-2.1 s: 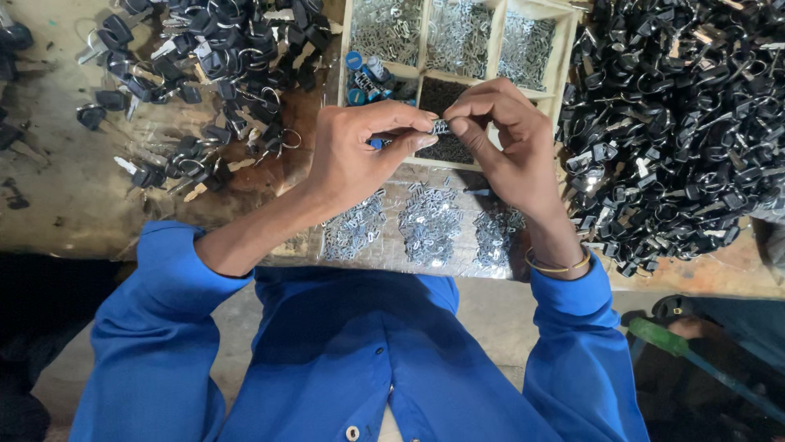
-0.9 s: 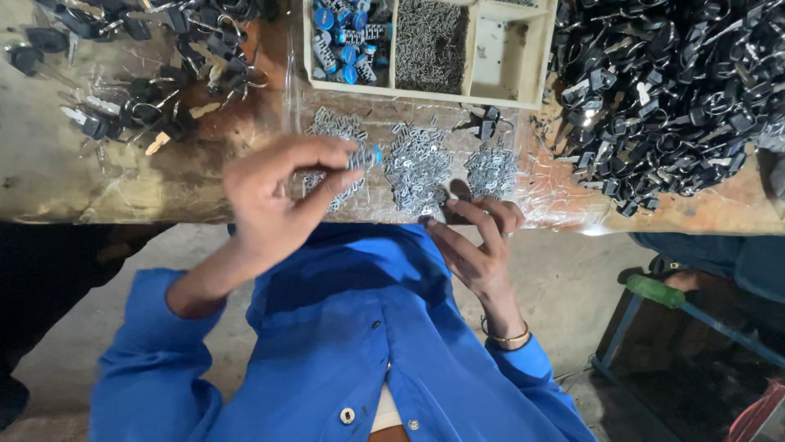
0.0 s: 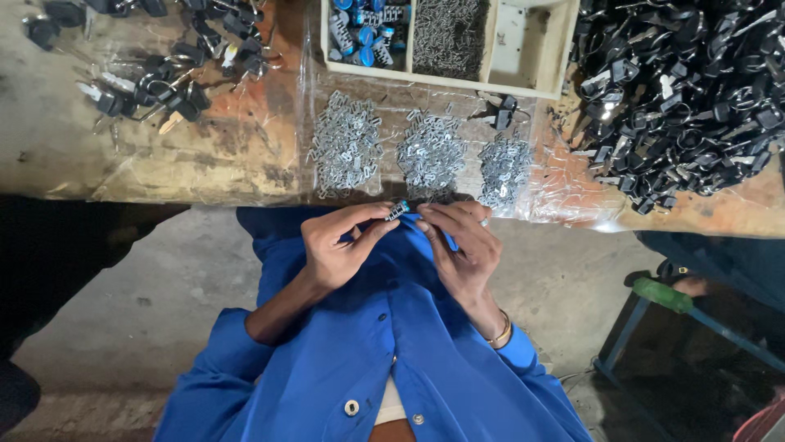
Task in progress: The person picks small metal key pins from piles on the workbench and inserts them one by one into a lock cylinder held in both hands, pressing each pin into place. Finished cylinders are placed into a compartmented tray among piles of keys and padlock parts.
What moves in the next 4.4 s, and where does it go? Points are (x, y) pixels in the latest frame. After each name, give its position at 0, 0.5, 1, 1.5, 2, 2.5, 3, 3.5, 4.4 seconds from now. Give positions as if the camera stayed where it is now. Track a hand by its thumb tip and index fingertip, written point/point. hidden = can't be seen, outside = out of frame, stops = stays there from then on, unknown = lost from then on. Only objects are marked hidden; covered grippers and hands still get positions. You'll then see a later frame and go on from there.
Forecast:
blue-capped lock cylinder: (396, 211) (398, 214) (402, 215) (393, 212) (397, 210) (395, 217) (374, 212) (380, 212) (386, 215)
left hand: (391, 223)/(383, 209) (390, 225)/(385, 213) (394, 225)/(389, 213) (390, 223)/(382, 206) (391, 219)/(387, 203) (385, 229)/(383, 220) (369, 224)/(361, 207) (374, 224)/(365, 208) (372, 229)/(374, 219)
right hand: (418, 220)/(425, 209) (409, 220)/(427, 212) (476, 214)/(491, 204) (458, 219)/(463, 216) (417, 226)/(417, 216) (408, 222)/(415, 207) (402, 220)/(412, 203) (415, 212)/(420, 210) (392, 230)/(412, 215)

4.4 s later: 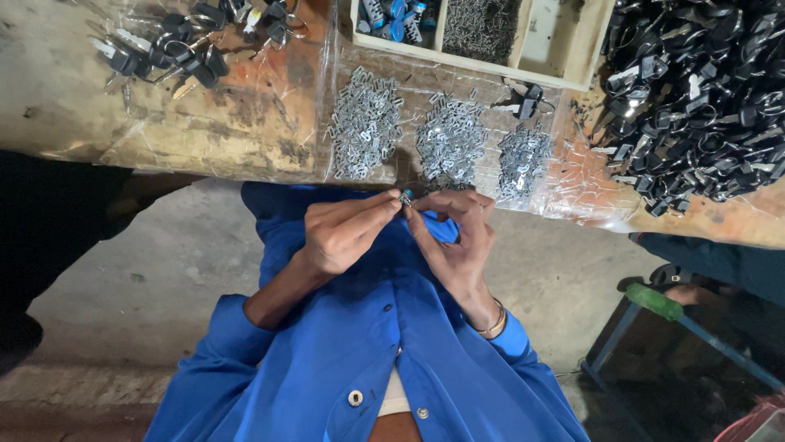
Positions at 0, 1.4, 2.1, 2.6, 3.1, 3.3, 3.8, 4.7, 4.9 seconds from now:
blue-capped lock cylinder: (405, 198) (409, 198) (406, 195) (407, 192) (407, 192) (408, 193) (390, 192) (401, 196) (402, 197)
left hand: (388, 211)/(392, 201) (390, 211)/(397, 199) (398, 207)/(392, 192) (400, 204)/(394, 187) (398, 204)/(392, 188) (388, 208)/(394, 190) (381, 205)/(374, 188) (377, 214)/(387, 197) (382, 210)/(389, 200)
right hand: (409, 213)/(432, 199) (410, 212)/(426, 205) (486, 211)/(505, 196) (478, 211)/(494, 197) (420, 213)/(422, 204) (411, 209)/(425, 194) (417, 206)/(418, 188) (400, 217)/(420, 204) (400, 215)/(414, 202)

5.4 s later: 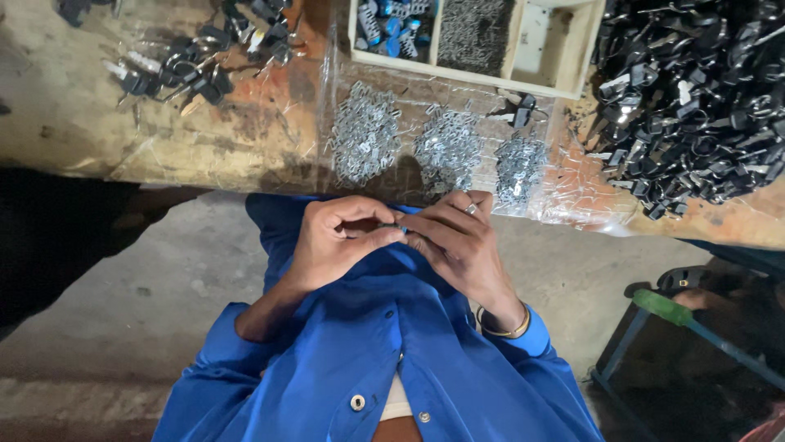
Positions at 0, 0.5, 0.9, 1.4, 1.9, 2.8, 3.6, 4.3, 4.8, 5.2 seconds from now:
blue-capped lock cylinder: (397, 227) (395, 226) (399, 224) (403, 230) (408, 231) (419, 220) (364, 213) (331, 215) (333, 234) (336, 242)
black-headed keys on a ring: (520, 110) (520, 110) (520, 110) (520, 110) (520, 110) (520, 110) (527, 107) (378, 209) (365, 229) (371, 237)
left hand: (393, 235)/(391, 223) (391, 235)/(371, 228) (396, 228)/(355, 230) (397, 234)/(352, 232) (402, 236)/(352, 231) (416, 229)/(373, 233) (355, 220)/(314, 234) (325, 220)/(286, 226) (328, 230)/(288, 231) (330, 238)/(286, 235)
right hand: (406, 244)/(406, 222) (409, 245)/(406, 220) (410, 238)/(412, 217) (418, 243)/(417, 221) (420, 248)/(421, 225) (425, 229)/(428, 210) (511, 141)/(526, 110) (371, 226)/(383, 211) (349, 239)/(360, 234) (355, 242)/(371, 246)

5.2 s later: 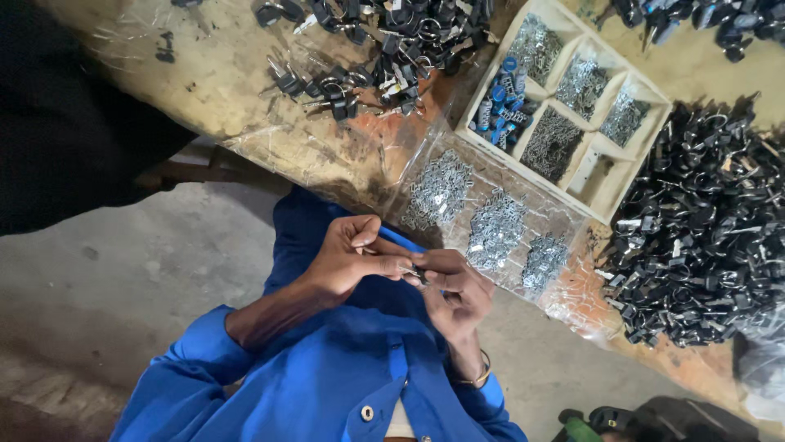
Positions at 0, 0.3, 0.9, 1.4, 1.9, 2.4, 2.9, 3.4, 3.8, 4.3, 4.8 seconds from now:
blue-capped lock cylinder: (402, 266) (388, 254) (341, 188) (328, 186) (324, 183) (318, 190) (328, 186) (365, 225) (394, 238) hidden hidden
black-headed keys on a ring: (418, 274) (408, 257) (385, 216) (350, 196) (326, 205) (347, 191) (367, 178) (391, 220) (427, 244) hidden hidden
left hand: (398, 261)/(362, 245) (387, 252)/(354, 252) (340, 197)/(334, 185) (325, 196)/(320, 181) (321, 195)/(319, 186) (322, 200)/(319, 186) (325, 198)/(321, 186) (355, 223)/(363, 211) (387, 235)/(352, 227) (410, 324)/(400, 298) (426, 277)/(418, 260)
right hand: (421, 272)/(437, 279) (406, 264)/(422, 260) (382, 220)/(387, 203) (345, 192)/(351, 177) (327, 188)/(325, 174) (339, 195)/(319, 178) (368, 186)/(363, 175) (390, 227)/(392, 211) (435, 252)/(431, 241) (541, 279)/(530, 258) (643, 269)/(667, 261)

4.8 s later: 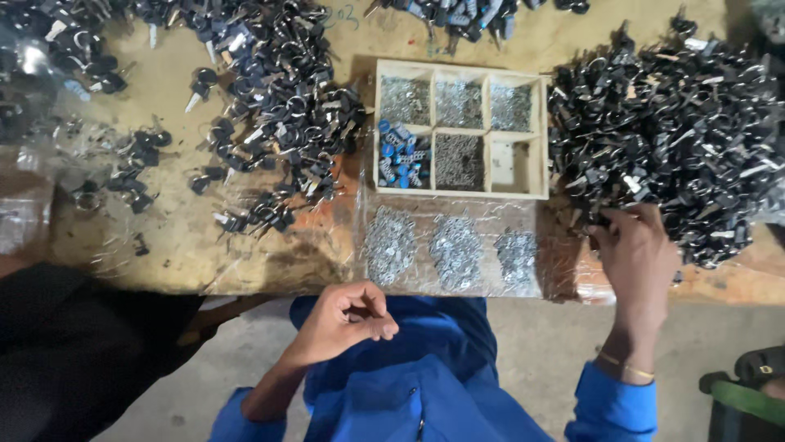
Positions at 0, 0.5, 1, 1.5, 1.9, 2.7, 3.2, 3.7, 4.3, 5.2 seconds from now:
blue-capped lock cylinder: hidden hidden hidden (389, 127) (388, 129) (451, 153) (448, 151) (444, 157) (440, 157) (442, 147)
black-headed keys on a ring: hidden hidden (587, 220) (596, 225) (519, 214) (495, 211) stops
left hand: (391, 326)/(379, 315) (424, 220)/(413, 213) (417, 155)/(412, 131) (422, 124)/(415, 119) (419, 131)/(409, 118) (449, 146)/(455, 138) (445, 162)/(446, 139) (442, 166)/(438, 151) (440, 165)/(436, 150) (440, 158)/(435, 143)
right hand: (590, 225)/(605, 209) (596, 222)/(599, 213) (601, 216)/(601, 209) (607, 214)/(613, 212) (526, 218)/(540, 219) (464, 169)/(467, 157) (462, 143)/(468, 131) (460, 156)/(451, 147) (454, 151)/(446, 146) (462, 153)/(462, 146)

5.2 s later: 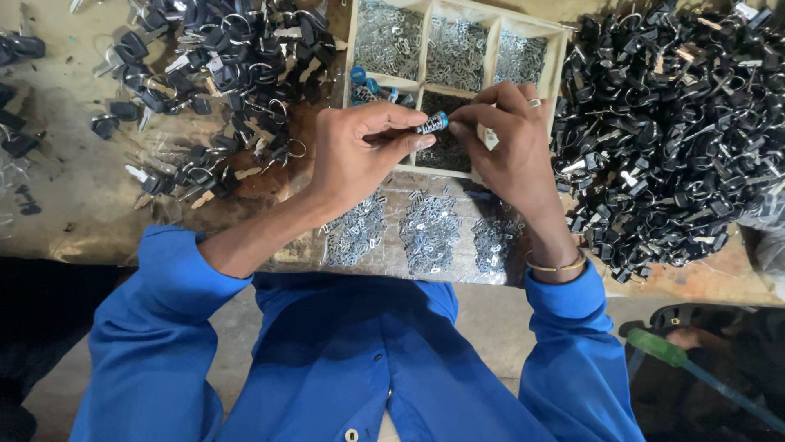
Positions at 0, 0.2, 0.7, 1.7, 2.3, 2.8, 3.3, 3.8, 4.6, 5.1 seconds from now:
blue-capped lock cylinder: (432, 124) (433, 127) (430, 137) (437, 139) (428, 142) (427, 141) (425, 144) (437, 143) (437, 135) (437, 135)
left hand: (427, 138)/(423, 117) (427, 140)/(426, 121) (429, 146)/(429, 125) (429, 150)/(428, 131) (430, 153)/(427, 132) (429, 151)/(426, 133) (432, 153)/(427, 133) (426, 151)/(430, 129) (422, 142)/(424, 130) (421, 140)/(423, 130)
right hand: (455, 130)/(456, 121) (460, 125)/(460, 117) (448, 139)/(450, 124) (457, 134)/(463, 121) (437, 149)/(434, 136) (437, 144)/(434, 133) (437, 149)/(433, 136) (452, 136)/(452, 125) (450, 134)/(444, 120) (456, 122)/(464, 115)

